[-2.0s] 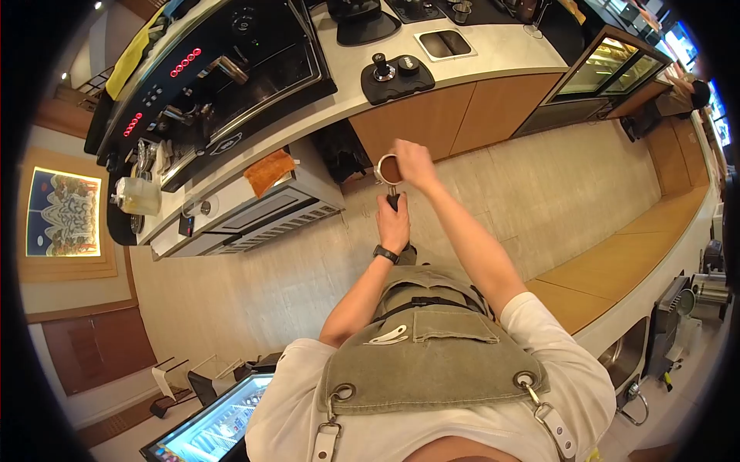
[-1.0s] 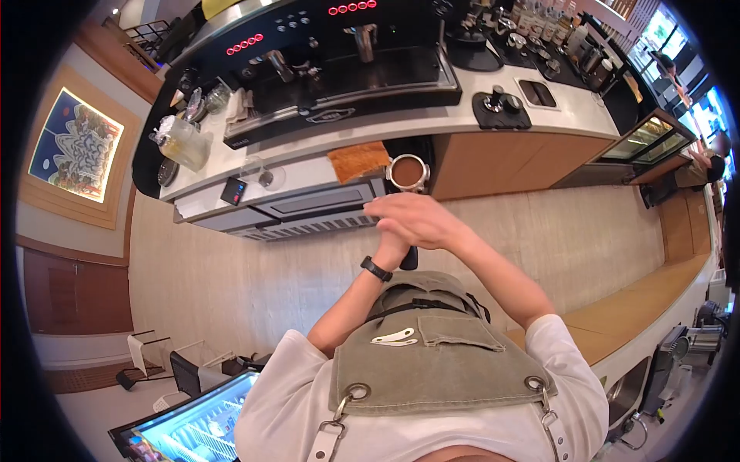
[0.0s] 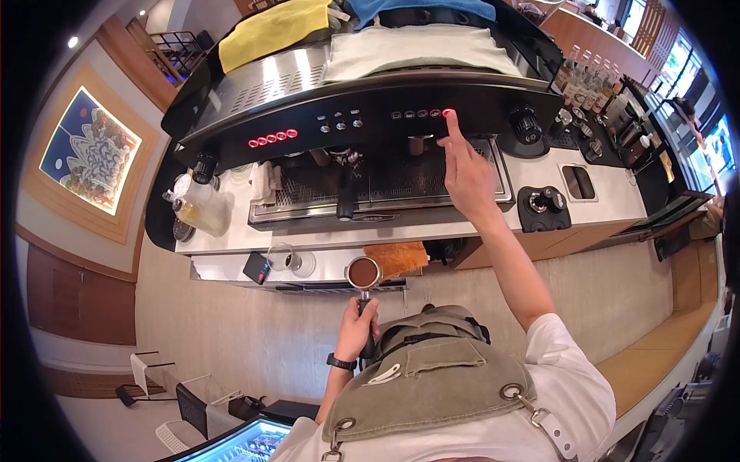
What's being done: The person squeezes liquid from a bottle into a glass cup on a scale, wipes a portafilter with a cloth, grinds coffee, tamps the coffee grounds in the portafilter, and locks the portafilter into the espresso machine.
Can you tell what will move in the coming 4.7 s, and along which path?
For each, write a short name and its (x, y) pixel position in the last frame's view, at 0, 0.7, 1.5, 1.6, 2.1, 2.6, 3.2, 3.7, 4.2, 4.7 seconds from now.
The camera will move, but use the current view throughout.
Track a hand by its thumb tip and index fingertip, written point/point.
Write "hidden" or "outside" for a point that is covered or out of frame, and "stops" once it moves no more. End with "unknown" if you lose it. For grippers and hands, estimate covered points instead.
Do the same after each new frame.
portafilter with black handle and coffee grounds: (364, 291) (344, 273) (322, 278) (318, 279) (311, 279) (313, 280) (335, 270) (321, 275) (314, 275) (319, 271)
orange cloth: (398, 258) (398, 258) (398, 258) (398, 258) (390, 257) (407, 255) (476, 160) (389, 165) (459, 152) (474, 165)
left hand: (376, 301)/(370, 309) (351, 285)/(344, 293) (326, 290)/(321, 297) (320, 291)/(317, 297) (313, 291)/(310, 296) (318, 291)/(314, 297) (340, 281)/(335, 288) (326, 285)/(324, 291) (320, 288)/(316, 295) (323, 283)/(320, 288)
right hand: (449, 148)/(453, 110) (444, 163)/(456, 114) (440, 248)/(436, 269) (425, 310)/(415, 304) (371, 266)/(375, 249) (404, 268)/(407, 259) (461, 179)/(462, 166) (377, 184)/(375, 166) (444, 164)/(440, 148) (471, 178)/(480, 164)

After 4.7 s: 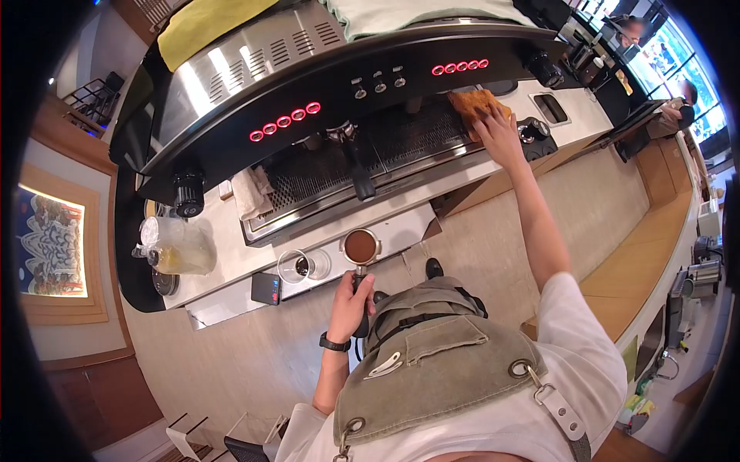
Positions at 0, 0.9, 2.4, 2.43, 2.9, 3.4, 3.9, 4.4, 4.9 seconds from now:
portafilter with black handle and coffee grounds: (361, 266) (447, 149) (418, 114) (418, 114) (443, 109) (447, 109) (451, 134) (449, 125) (449, 125)
left hand: (372, 276)/(367, 283) (447, 142)/(468, 148) (355, 211)/(363, 206) (358, 204)/(365, 199) (489, 144)/(487, 143) (496, 138)/(495, 140) (476, 72)/(487, 43) (456, 126)/(470, 102) (316, 278)/(283, 282)
right hand: (478, 124)/(481, 109) (450, 171)/(446, 172) (401, 111)/(404, 117) (402, 111)/(404, 117) (431, 140)/(422, 131) (441, 153)/(433, 137) (453, 119)/(439, 124) (474, 174)/(458, 176) (459, 293)/(451, 290)

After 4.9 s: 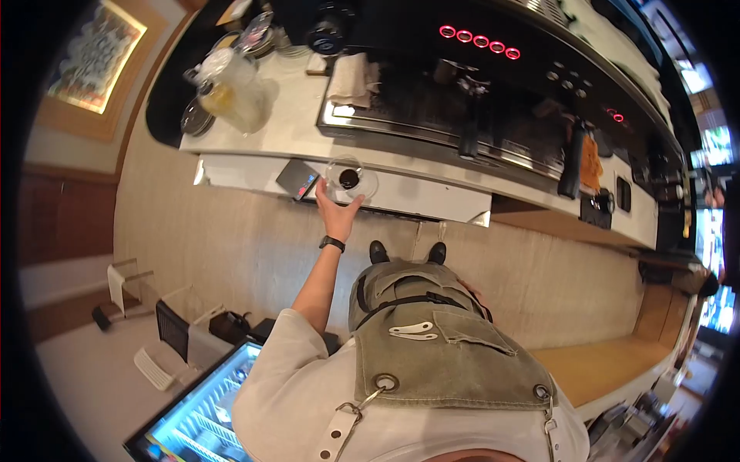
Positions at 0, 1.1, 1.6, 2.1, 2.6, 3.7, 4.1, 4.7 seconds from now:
orange cloth: (590, 162) (590, 162) (590, 162) (586, 158) (586, 155) (594, 184) (504, 253) (475, 234)
clear glass cup with dark liquid: (348, 180) (535, 123) (556, 128) stops
left hand: (358, 197)/(322, 182) (538, 144)/(527, 108) (567, 148)/(547, 117) (567, 149)/(548, 114) (571, 150)/(550, 115) (510, 235)/(507, 220) (504, 245)/(496, 236) (463, 212)/(461, 212)
right hand: (463, 289)/(456, 282) (523, 288)/(518, 285) (554, 263)/(554, 255) (573, 162)/(578, 143) (572, 162)/(577, 141) (587, 189)/(588, 178) (535, 241)/(519, 231) (498, 236)/(495, 226)

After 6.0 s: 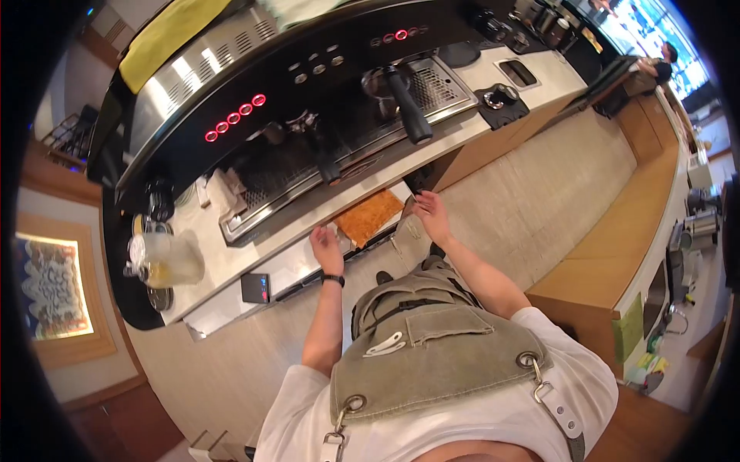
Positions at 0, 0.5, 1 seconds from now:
left hand: (321, 229)/(320, 226) (396, 304)/(391, 310) (460, 292)/(456, 296)
right hand: (414, 208)/(421, 192) (453, 309)/(450, 309) (484, 308)/(482, 310)

